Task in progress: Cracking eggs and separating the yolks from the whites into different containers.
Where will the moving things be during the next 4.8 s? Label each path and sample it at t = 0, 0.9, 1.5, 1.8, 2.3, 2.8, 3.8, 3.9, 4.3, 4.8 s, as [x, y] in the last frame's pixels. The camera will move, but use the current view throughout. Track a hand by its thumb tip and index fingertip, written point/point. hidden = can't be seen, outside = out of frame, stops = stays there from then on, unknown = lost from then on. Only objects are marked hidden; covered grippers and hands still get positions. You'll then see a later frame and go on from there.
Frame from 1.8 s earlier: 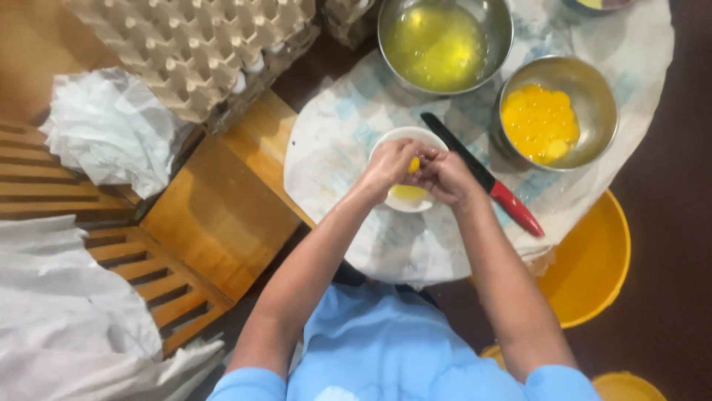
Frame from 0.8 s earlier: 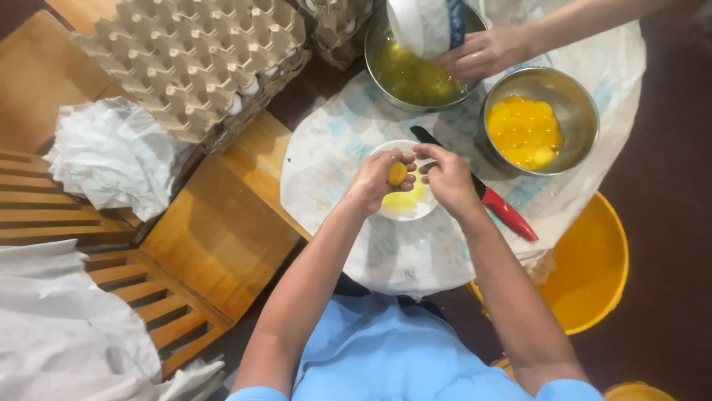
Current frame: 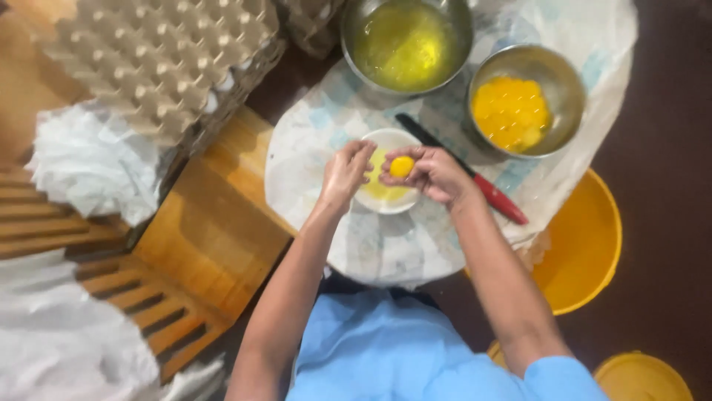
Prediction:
red-handled knife: [466, 170] [466, 170] [466, 170] [466, 170] [466, 170] [453, 173] [458, 167] [463, 171] [420, 172] [445, 163]
egg yolk: [402, 167] [522, 112] hidden hidden hidden hidden hidden hidden hidden hidden
left hand: [371, 150]/[371, 150] [382, 169]/[392, 161] [375, 99]/[390, 99] outside unknown
right hand: [411, 183]/[390, 159] [531, 123]/[521, 93] [410, 164]/[397, 147] [392, 180]/[379, 168] [381, 184]/[382, 171] [458, 178]/[458, 172] [485, 200]/[487, 186] [486, 202]/[487, 190] [444, 205]/[442, 196] [459, 197]/[460, 189]

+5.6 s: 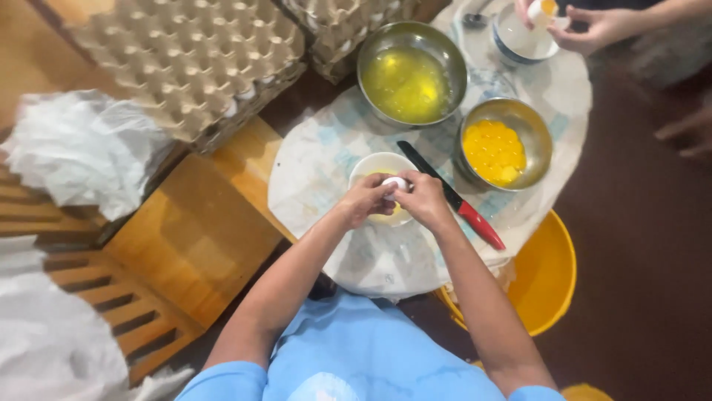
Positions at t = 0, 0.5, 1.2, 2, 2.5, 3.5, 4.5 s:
white egg: [394, 186] [391, 186] [394, 189] [390, 179] [381, 174] [376, 173] [370, 169]
eggshell half: hidden hidden hidden [423, 162] [470, 189] hidden hidden
egg yolk: hidden hidden hidden [392, 180] [382, 174] [377, 174] [398, 187]
left hand: [398, 183]/[396, 180] [391, 180]/[394, 179] [393, 183]/[400, 180] [382, 168]/[397, 167] [376, 164]/[389, 162] [371, 164]/[385, 160] [374, 177]/[374, 157]
right hand: [395, 190]/[397, 181] [388, 186]/[392, 175] [385, 189]/[394, 179] [415, 175]/[423, 151] [460, 198]/[479, 180] [402, 191]/[391, 165] [402, 202]/[392, 175]

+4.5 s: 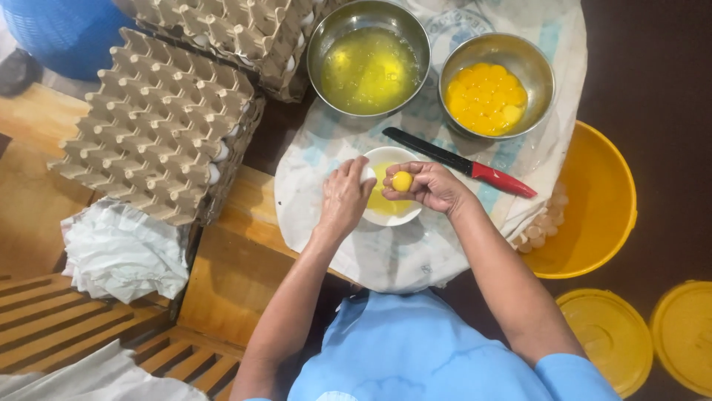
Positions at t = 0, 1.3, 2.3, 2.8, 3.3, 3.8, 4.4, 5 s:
white egg: [367, 175] [619, 184] hidden hidden hidden hidden hidden hidden
egg yolk: [402, 180] [402, 180] [391, 176] [396, 178] [394, 179] [404, 173] [387, 171] [398, 169]
left hand: [373, 181]/[366, 161] [565, 176]/[567, 146] [391, 153]/[405, 156] [396, 156]/[404, 157] [394, 159]/[400, 161] [382, 155]/[394, 155] [383, 155]/[398, 159] [368, 153]/[374, 150]
right hand: [411, 193]/[391, 170] [398, 194]/[391, 173] [409, 163]/[376, 155] [416, 165]/[391, 155] [405, 188]/[390, 165] [410, 179]/[387, 158] [414, 168]/[386, 152] [406, 183]/[382, 162]

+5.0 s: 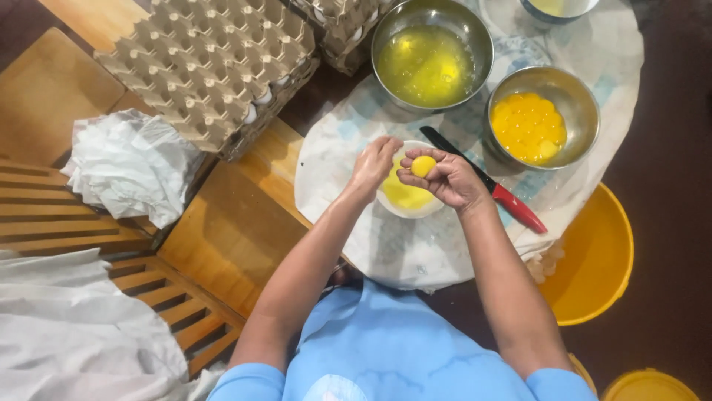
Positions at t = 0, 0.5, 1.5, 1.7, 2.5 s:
egg yolk: [423, 166] [405, 171] [409, 168] [405, 168] [437, 182]
left hand: [400, 142]/[405, 143] [400, 150]/[418, 157] [406, 151]/[414, 152] [411, 152]/[415, 153] [400, 157]/[402, 159]
right hand: [427, 181]/[410, 155] [458, 152]/[417, 123] [419, 141]/[413, 151] [440, 129]/[426, 126] [447, 155]/[427, 168]

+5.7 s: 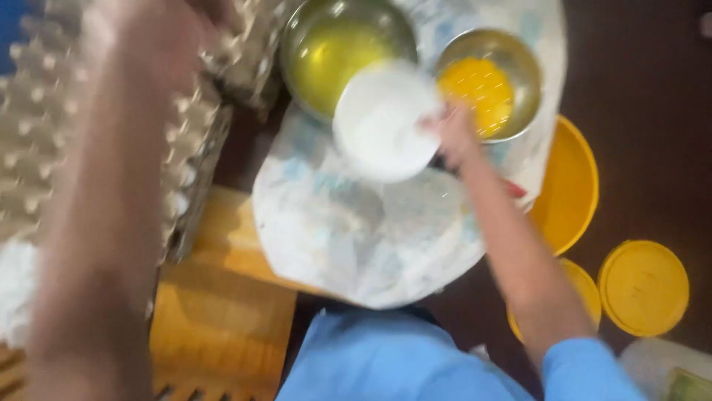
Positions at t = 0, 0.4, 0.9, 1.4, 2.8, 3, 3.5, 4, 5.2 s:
red-handled knife: [454, 167] [454, 167] [450, 157] [429, 187] [459, 176] stops
small white bowl: [388, 121] [395, 195] stops
white egg: hidden [375, 168] [392, 178] [396, 177] [397, 180] [395, 177] [394, 180] [395, 180] [387, 180]
right hand: [419, 115]/[424, 100] [419, 177]/[422, 169] [471, 174]/[475, 169] [452, 205]/[457, 203] [395, 187]/[395, 173] [394, 187]/[394, 172] [387, 191]/[381, 178] [395, 192]/[386, 177] [420, 177]/[409, 161]

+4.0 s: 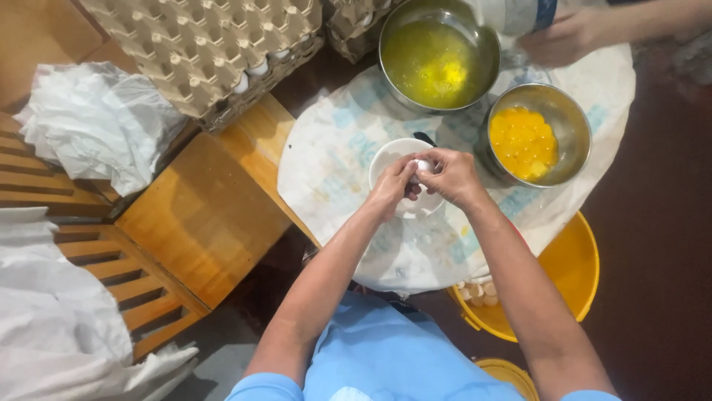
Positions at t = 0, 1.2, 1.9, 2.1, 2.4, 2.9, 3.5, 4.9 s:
white egg: [422, 168] [414, 166] [407, 166] [407, 161] [414, 156] [403, 159] [413, 161] [622, 292]
eggshell half: hidden [453, 152] [611, 225] hidden hidden hidden hidden hidden
egg yolk: hidden [414, 167] [408, 167] [408, 163] [415, 157] [404, 161] [414, 180] [412, 183]
left hand: [416, 161]/[422, 155] [403, 156]/[415, 151] [397, 160]/[409, 160] [398, 151]/[410, 155] [401, 146]/[413, 149] [395, 151]/[403, 148] [425, 163]/[416, 146] [597, 250]/[613, 207]
right hand: [417, 173]/[416, 157] [448, 161]/[446, 140] [593, 222]/[618, 212] [548, 206]/[557, 183] [439, 184]/[436, 133] [464, 165]/[465, 109] [415, 187]/[410, 162] [411, 193]/[408, 169]

